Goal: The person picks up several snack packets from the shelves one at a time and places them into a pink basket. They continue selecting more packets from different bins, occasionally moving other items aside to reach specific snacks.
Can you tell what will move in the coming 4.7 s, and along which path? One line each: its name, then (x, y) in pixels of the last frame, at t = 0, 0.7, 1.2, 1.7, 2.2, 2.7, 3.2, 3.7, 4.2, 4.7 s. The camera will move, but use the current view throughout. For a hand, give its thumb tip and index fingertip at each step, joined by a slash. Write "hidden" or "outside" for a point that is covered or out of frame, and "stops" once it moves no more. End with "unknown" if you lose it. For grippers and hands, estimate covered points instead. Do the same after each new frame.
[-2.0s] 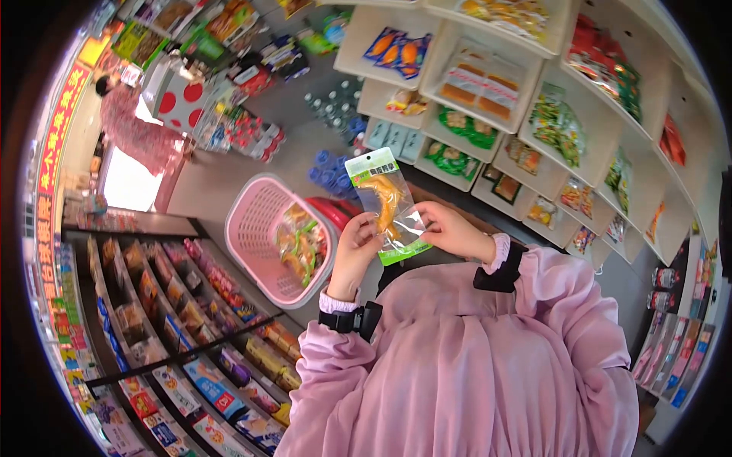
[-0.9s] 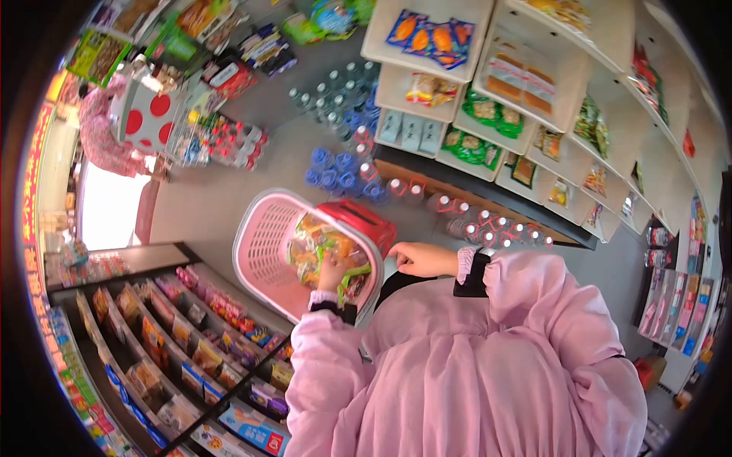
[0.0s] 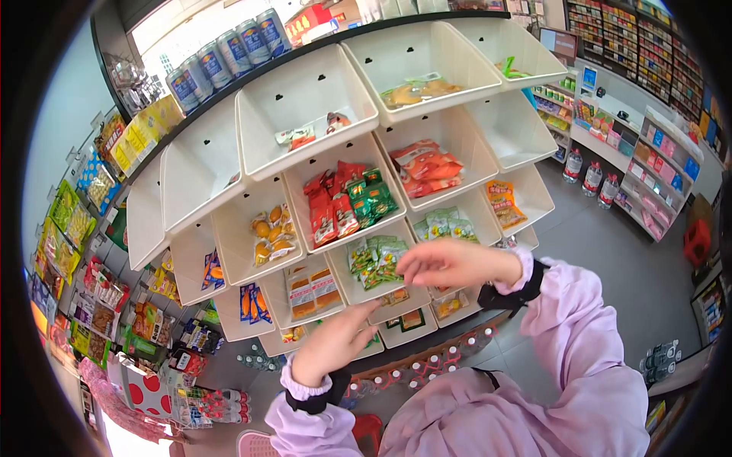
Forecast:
clear and green duck snack packet: (421, 90) (441, 85) (436, 84) (441, 85) (447, 85) (427, 36) (318, 272) (302, 417) outside outside
left hand: (374, 331)/(376, 305) (447, 84)/(452, 71) (430, 91)/(421, 77) (437, 92)/(427, 81) (448, 76)/(446, 77) (414, 49)/(408, 41) (330, 320)/(321, 308) (319, 440)/(309, 432) outside outside
right hand: (418, 282)/(400, 272) (450, 76)/(442, 69) (451, 96)/(449, 91) (455, 88)/(447, 84) (449, 86)/(445, 83) (449, 43)/(442, 47) (356, 299)/(346, 291) (319, 422)/(322, 420) outside outside

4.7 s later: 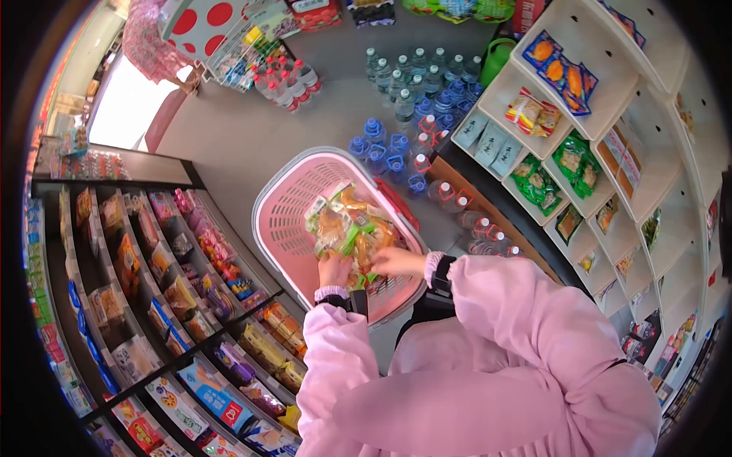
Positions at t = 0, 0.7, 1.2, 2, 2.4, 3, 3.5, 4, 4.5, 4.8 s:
clear and green duck snack packet: hidden hidden hidden hidden hidden hidden (655, 213) (379, 279) (368, 268) hidden
left hand: (341, 253)/(335, 244) (608, 271)/(613, 250) unknown
right hand: (372, 269)/(371, 261) (636, 301)/(630, 291) unknown

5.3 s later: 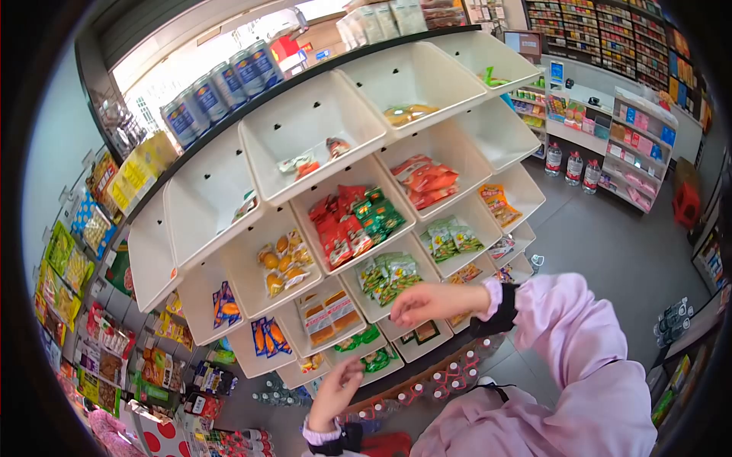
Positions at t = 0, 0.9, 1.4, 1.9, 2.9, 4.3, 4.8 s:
clear and green duck snack packet: (409, 113) (409, 113) (420, 110) (421, 108) (333, 327) outside hidden
left hand: (360, 377)/(355, 358) (423, 94)/(410, 83) (433, 101)/(417, 100) (429, 94)/(424, 95) (341, 375)/(332, 357) outside (344, 420)/(342, 411)
right hand: (404, 321)/(395, 320) (448, 96)/(444, 98) (447, 104)/(445, 107) (442, 98)/(439, 98) (370, 346)/(351, 329) outside (421, 411)/(413, 410)

